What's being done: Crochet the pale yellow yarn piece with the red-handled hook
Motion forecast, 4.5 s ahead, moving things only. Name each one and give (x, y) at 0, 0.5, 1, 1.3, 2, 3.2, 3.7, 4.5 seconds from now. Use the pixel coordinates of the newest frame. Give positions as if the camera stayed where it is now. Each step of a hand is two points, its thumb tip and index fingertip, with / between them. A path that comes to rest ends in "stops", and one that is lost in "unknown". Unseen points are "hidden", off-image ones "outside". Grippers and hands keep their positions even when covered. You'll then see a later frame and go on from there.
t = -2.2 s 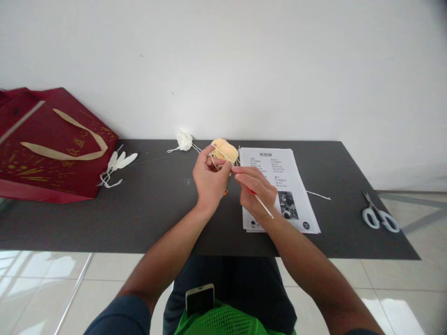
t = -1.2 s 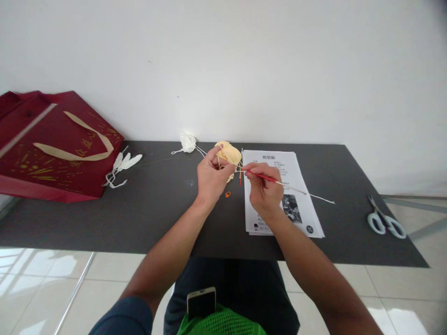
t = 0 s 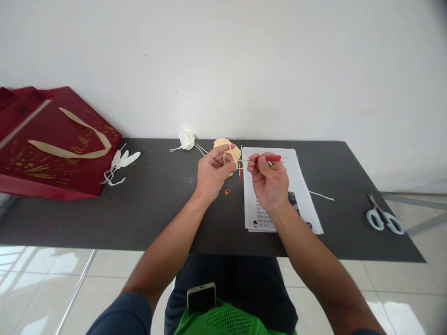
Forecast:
red-handled crochet hook: (267, 158) (270, 159) (269, 158) (264, 159) (258, 161) (259, 163) (252, 187) (258, 167)
left hand: (238, 165)/(235, 147) (238, 164)/(234, 147) (239, 162)/(235, 146) (242, 163)/(236, 146) (240, 161)/(228, 138) (239, 161)/(225, 136) (236, 156)/(221, 136) (236, 158)/(227, 138)
right hand: (260, 156)/(261, 157) (260, 157)/(264, 158) (261, 156)/(263, 157) (257, 155)/(257, 158) (252, 158)/(252, 159) (250, 159)/(251, 157) (237, 178)/(238, 167) (246, 165)/(248, 160)

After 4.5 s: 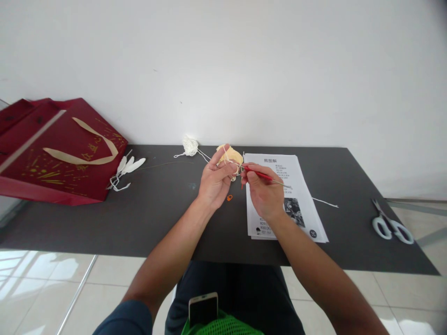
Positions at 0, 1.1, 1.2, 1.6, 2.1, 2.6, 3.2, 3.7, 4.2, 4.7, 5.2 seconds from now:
red-handled crochet hook: (260, 174) (275, 167) (275, 167) (274, 166) (261, 168) (257, 167) (254, 167) (243, 160) (241, 162) (240, 156) (240, 154)
pale yellow crochet piece: (237, 169) (234, 177) (235, 178) (234, 179) (237, 177) (242, 175) (243, 176) (238, 173) stops
orange stitch marker: (229, 197) (229, 197) (229, 197) (229, 197) (229, 197) (229, 197) (229, 197) (229, 197) (235, 186) (242, 174) (245, 169)
left hand: (238, 165)/(229, 145) (238, 173)/(235, 148) (238, 175)/(238, 152) (236, 178)/(242, 159) (242, 176)/(243, 158) (246, 177)/(243, 154) (247, 179)/(243, 154) (240, 175)/(239, 154) (238, 174)/(238, 156) (240, 172)/(236, 154) (239, 173)/(238, 158)
right hand: (248, 172)/(250, 167) (265, 167)/(268, 167) (266, 166)/(267, 166) (266, 166)/(267, 166) (255, 164)/(253, 164) (253, 164)/(253, 165) (250, 164)/(245, 170) (242, 173)/(244, 179) (229, 199)/(227, 198) (241, 176)/(243, 177) (247, 170)/(246, 162)

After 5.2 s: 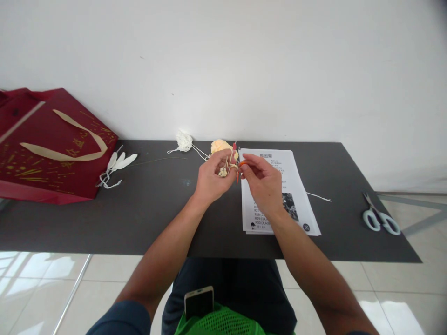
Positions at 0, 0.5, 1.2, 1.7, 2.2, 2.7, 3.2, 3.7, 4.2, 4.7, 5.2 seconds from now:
left hand: (234, 169)/(233, 153) (232, 168)/(235, 157) (233, 168)/(237, 158) (233, 167)/(237, 157) (233, 168)/(237, 157) (234, 168)/(238, 158) stops
right hand: (242, 165)/(241, 157) (240, 167)/(239, 164) (240, 168)/(240, 166) (238, 169)/(239, 166) (240, 167)/(240, 167) (239, 169)/(238, 167) (239, 170)/(239, 167) (239, 169)/(241, 168) (240, 168)/(242, 168) stops

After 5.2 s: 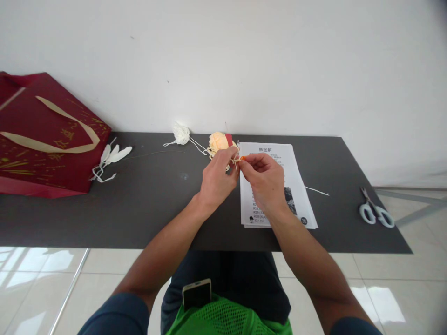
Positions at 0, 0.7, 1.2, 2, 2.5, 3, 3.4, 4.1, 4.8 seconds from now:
red-handled crochet hook: (229, 140) (230, 139) (232, 140) (245, 144) (244, 144) (241, 144) (242, 144) (242, 146) (245, 154)
left hand: (235, 162)/(239, 153) (235, 162)/(240, 153) (235, 162)/(241, 154) (241, 167)/(246, 159) (240, 165)/(238, 153) (239, 165)/(238, 155) (241, 166)/(241, 156) (239, 164)/(239, 158) (243, 166)/(241, 161)

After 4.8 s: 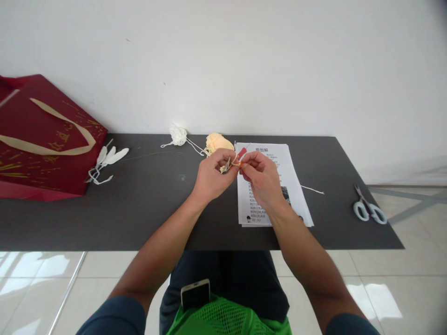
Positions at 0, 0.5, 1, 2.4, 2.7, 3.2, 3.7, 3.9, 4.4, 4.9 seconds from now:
red-handled crochet hook: (241, 154) (240, 150) (239, 151) (251, 158) stops
left hand: (239, 166)/(237, 161) (233, 167)/(235, 160) (235, 164)/(234, 158) (234, 163)/(228, 137) (233, 162)/(226, 133) (234, 159)/(222, 134) (238, 160)/(220, 131) (241, 162)/(222, 132) (236, 161)/(225, 136) (236, 161)/(225, 139)
right hand: (239, 164)/(243, 163) (239, 162)/(241, 163) (238, 161)/(239, 159) (242, 157)/(247, 155) (242, 156)/(247, 155) (244, 154)/(248, 154) (242, 155)/(247, 154) (240, 158)/(246, 154) (240, 157)/(250, 153) (237, 158)/(244, 154)

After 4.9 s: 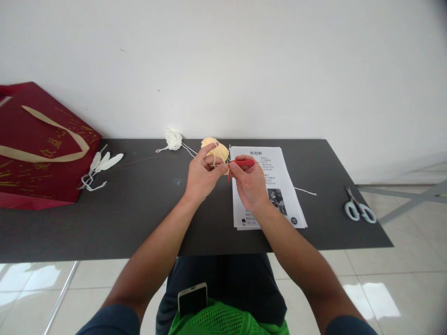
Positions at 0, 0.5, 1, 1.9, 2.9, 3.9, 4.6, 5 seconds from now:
red-handled crochet hook: (243, 163) (231, 155) (235, 158) (236, 160) (243, 159) (236, 159) (238, 160) (239, 164)
pale yellow crochet piece: (227, 167) (218, 164) (222, 164) (223, 166) (227, 163) (220, 162) stops
left hand: (230, 165)/(219, 144) (221, 160)/(207, 147) (225, 162)/(210, 147) (226, 163)/(212, 149) (230, 160)/(217, 143) (223, 161)/(210, 141) stops
right hand: (230, 163)/(238, 159) (254, 169)/(247, 157) (244, 178)/(244, 168) (245, 181)/(248, 170) (238, 175)/(236, 167) (228, 158)/(234, 158) (234, 158)/(237, 157) (229, 163)/(236, 163)

